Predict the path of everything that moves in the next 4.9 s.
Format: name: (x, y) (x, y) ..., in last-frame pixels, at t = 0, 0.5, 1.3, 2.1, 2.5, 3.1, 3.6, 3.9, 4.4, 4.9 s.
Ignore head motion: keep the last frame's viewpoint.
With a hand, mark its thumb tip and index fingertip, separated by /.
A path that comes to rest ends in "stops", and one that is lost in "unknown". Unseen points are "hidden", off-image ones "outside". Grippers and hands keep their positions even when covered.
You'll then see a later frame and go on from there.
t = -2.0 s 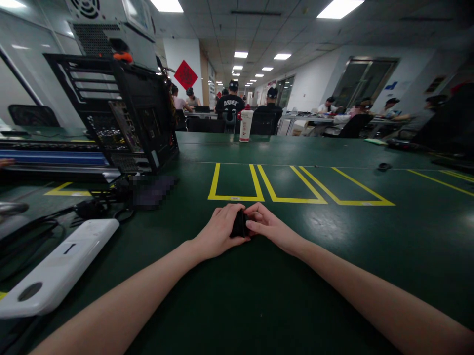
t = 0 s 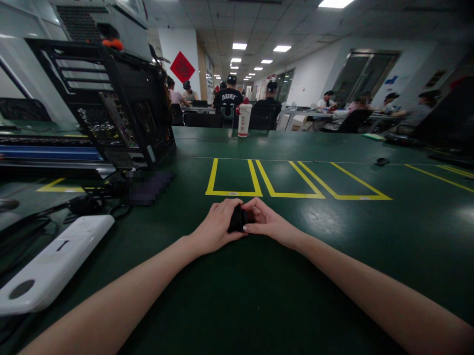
right hand: (252, 228)/(250, 211) (252, 227)/(250, 211) (251, 221)/(249, 209) (252, 221)/(248, 210) (253, 215)/(249, 209) (252, 216)/(250, 208) (252, 220)/(252, 210) stops

